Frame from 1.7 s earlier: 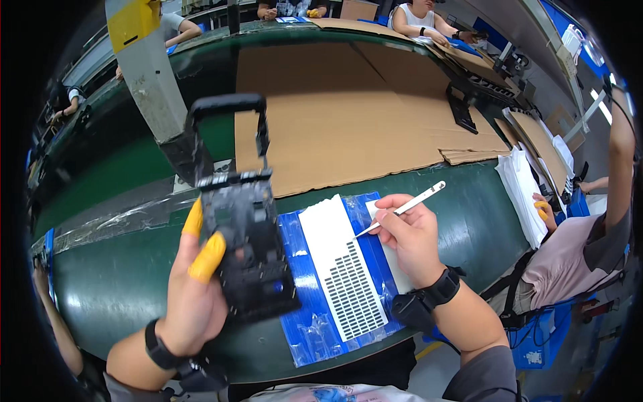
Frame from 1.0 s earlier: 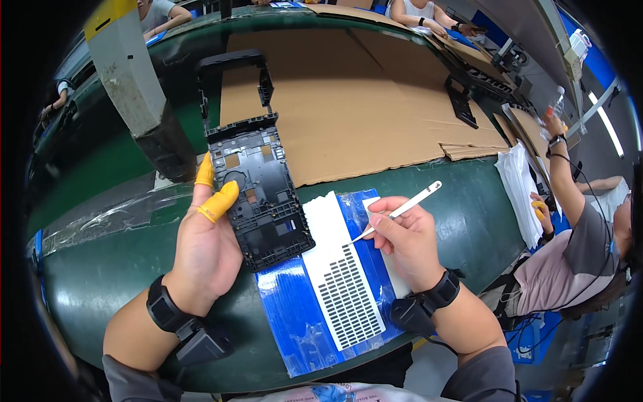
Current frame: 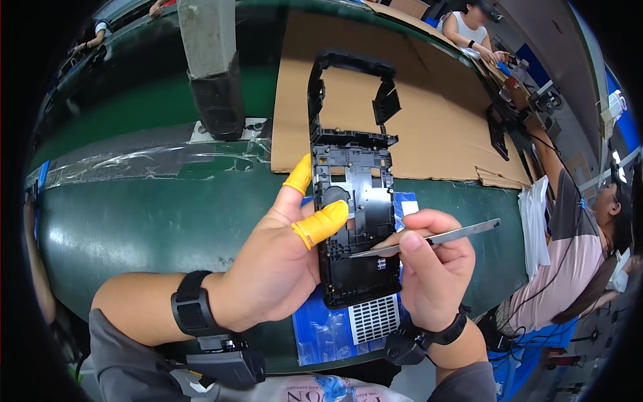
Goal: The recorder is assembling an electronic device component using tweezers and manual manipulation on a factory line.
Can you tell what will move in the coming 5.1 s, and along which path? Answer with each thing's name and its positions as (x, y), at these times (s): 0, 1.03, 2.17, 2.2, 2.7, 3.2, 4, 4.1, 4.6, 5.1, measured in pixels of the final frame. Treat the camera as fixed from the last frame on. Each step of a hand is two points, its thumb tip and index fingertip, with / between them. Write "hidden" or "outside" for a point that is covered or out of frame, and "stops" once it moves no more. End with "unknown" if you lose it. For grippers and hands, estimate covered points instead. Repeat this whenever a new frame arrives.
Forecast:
metal tweezers: (427, 240) (439, 227) (442, 229) (450, 228) (425, 222) (426, 226) (429, 228) (427, 228) (468, 197) (470, 198)
black plastic device housing: (354, 191) (350, 173) (329, 159) (332, 161) (357, 186) (358, 188) (362, 184) (360, 184) (348, 235) (131, 138)
left hand: (342, 203)/(335, 155) (347, 252)/(325, 144) (299, 150)/(314, 132) (305, 153)/(318, 135) (327, 178)/(345, 155) (329, 182)/(348, 158) (332, 186)/(345, 157) (330, 186)/(344, 155) (326, 277)/(334, 198) (117, 138)/(130, 128)
right hand: (406, 241)/(409, 215) (435, 230)/(436, 204) (434, 224)/(431, 209) (443, 222)/(439, 205) (412, 221)/(412, 191) (411, 224)/(412, 195) (418, 219)/(416, 189) (417, 221)/(415, 189) (468, 189)/(462, 171) (465, 189)/(459, 174)

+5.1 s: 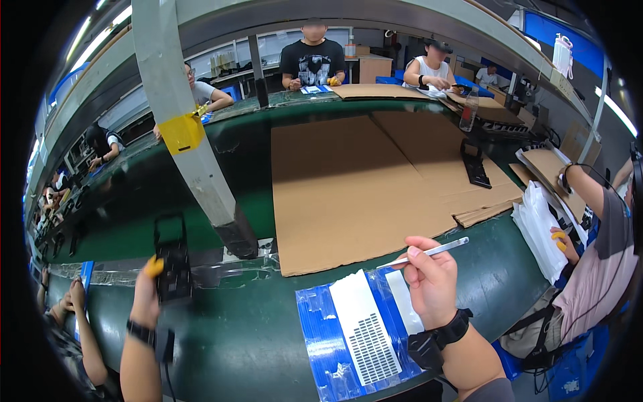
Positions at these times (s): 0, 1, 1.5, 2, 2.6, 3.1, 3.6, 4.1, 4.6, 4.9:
metal tweezers: (424, 253) hidden hidden hidden hidden hidden hidden hidden (495, 334) (401, 297)
black plastic device housing: (173, 261) (167, 220) (167, 220) (167, 220) (167, 220) hidden hidden hidden hidden hidden
black plastic device housing: hidden hidden hidden hidden hidden (500, 169) (442, 178) (433, 192) (319, 343) (283, 330)
left hand: (161, 260)/(169, 253) (259, 346)/(265, 328) (274, 302)/(289, 297) (280, 309)/(293, 301) (272, 303)/(284, 291) (378, 250)/(386, 239) (422, 170)/(411, 170) (387, 179)/(390, 175) (256, 333)/(258, 304) (262, 334)/(268, 310)
right hand: (415, 248)/(410, 238) (510, 387)/(494, 389) (437, 368)/(434, 365) (436, 355)/(434, 351) (421, 345)/(421, 339) (417, 350)/(415, 344) (431, 354)/(422, 358) (452, 355)/(445, 357) (512, 334)/(501, 324) (389, 297)/(385, 296)

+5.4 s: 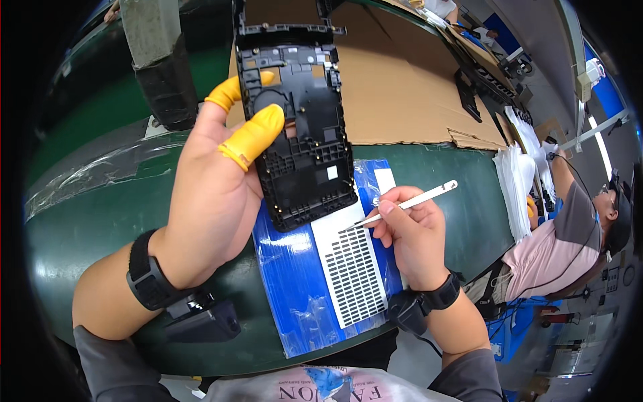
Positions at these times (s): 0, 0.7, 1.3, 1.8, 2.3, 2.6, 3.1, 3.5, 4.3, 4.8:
metal tweezers: (402, 206) (416, 179) (394, 192) (395, 196) (395, 197) (400, 194) (428, 202) (400, 218) (407, 209) (384, 174)
black plastic device housing: (299, 106) (309, 135) (311, 136) (311, 135) (310, 135) (310, 129) (268, 90) (268, 94) (269, 92) (307, 140)
left hand: (262, 109)/(267, 75) (290, 146)/(301, 121) (290, 146)/(297, 123) (291, 146)/(296, 122) (290, 148)/(293, 120) (313, 200)/(292, 118) (281, 153)/(255, 72) (224, 82)/(246, 71) (244, 98)/(255, 85) (274, 138)/(295, 122)
right hand: (386, 204)/(383, 202) (403, 179)/(403, 154) (385, 191)/(384, 163) (386, 197)/(386, 165) (384, 197)/(384, 165) (384, 196)/(384, 166) (422, 199)/(419, 178) (381, 218)/(377, 204) (386, 211)/(381, 195) (377, 167)/(371, 145)

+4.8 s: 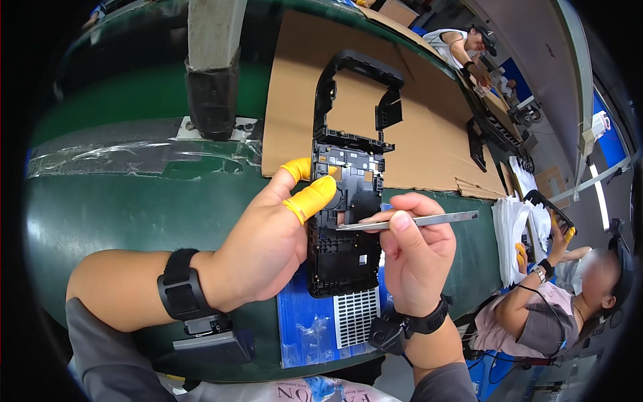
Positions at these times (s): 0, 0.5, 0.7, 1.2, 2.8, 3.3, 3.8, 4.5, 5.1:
metal tweezers: (408, 222) (412, 223) (412, 223) (412, 223) (473, 191) (490, 210) (497, 209) (490, 219) (408, 251)
black plastic device housing: (349, 183) (353, 185) (354, 186) (355, 184) (109, 90) stops
black plastic device housing: (476, 145) (476, 145) (476, 145) (476, 145) (476, 145) (476, 145) (475, 143) (391, 195) (277, 237)
right hand: (404, 216)/(400, 196) (408, 218)/(406, 197) (406, 219)/(405, 197) (401, 220)/(401, 197) (479, 178)/(470, 176) (493, 206)/(489, 204) (500, 207)/(496, 202) (493, 216)/(488, 213) (389, 251)/(387, 242)

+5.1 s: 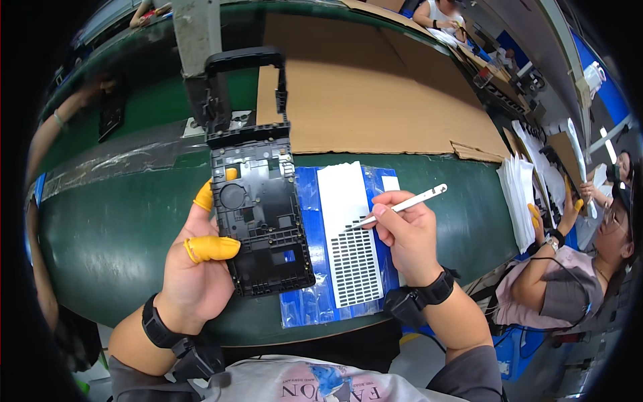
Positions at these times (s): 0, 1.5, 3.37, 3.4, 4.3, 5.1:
metal tweezers: (398, 207) (350, 239) (396, 219) (396, 220) (337, 220) (336, 219)
black plastic device housing: (256, 186) (283, 194) (237, 177) (237, 177) (276, 203) (281, 204)
left hand: (233, 249)/(233, 173) (265, 274)/(261, 190) (198, 199)/(211, 172) (200, 200)/(212, 172) (241, 227)/(253, 200) (266, 248)/(256, 208)
right hand: (379, 208)/(377, 200) (334, 243)/(328, 221) (378, 219)/(375, 209) (379, 218)/(375, 209) (321, 220)/(317, 200) (313, 226)/(310, 205)

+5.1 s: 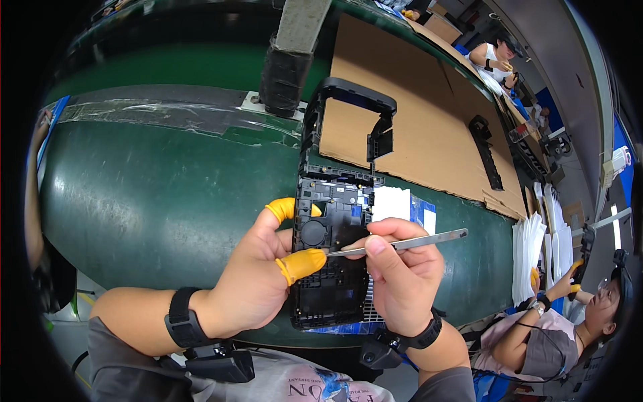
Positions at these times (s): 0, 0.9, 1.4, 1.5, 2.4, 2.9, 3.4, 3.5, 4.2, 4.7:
metal tweezers: (398, 244) (476, 204) (464, 206) (469, 211) (516, 244) (500, 228) (476, 218) (469, 233) (443, 236) (459, 237)
black plastic device housing: (339, 213) (143, 93) (166, 72) (170, 69) (203, 46) (203, 46) (203, 46) (203, 46) (203, 46) hidden
black plastic device housing: hidden hidden hidden hidden (494, 143) (451, 140) (401, 126) (405, 110) (355, 181) (351, 183)
left hand: (322, 255)/(316, 210) (113, 104)/(135, 94) (208, 54)/(214, 51) (217, 88)/(228, 80) (495, 172)/(494, 169) (416, 157)/(430, 148) (383, 111)/(379, 108) (378, 97)/(372, 94) (322, 198)/(318, 154) (325, 198)/(325, 161)
right hand: (376, 246)/(375, 224) (466, 194)/(459, 191) (456, 198)/(452, 195) (456, 204)/(451, 200) (518, 243)/(515, 238) (499, 229)/(494, 224) (475, 211)/(469, 212) (462, 226)/(457, 223) (428, 232)/(427, 224) (450, 233)/(447, 221)

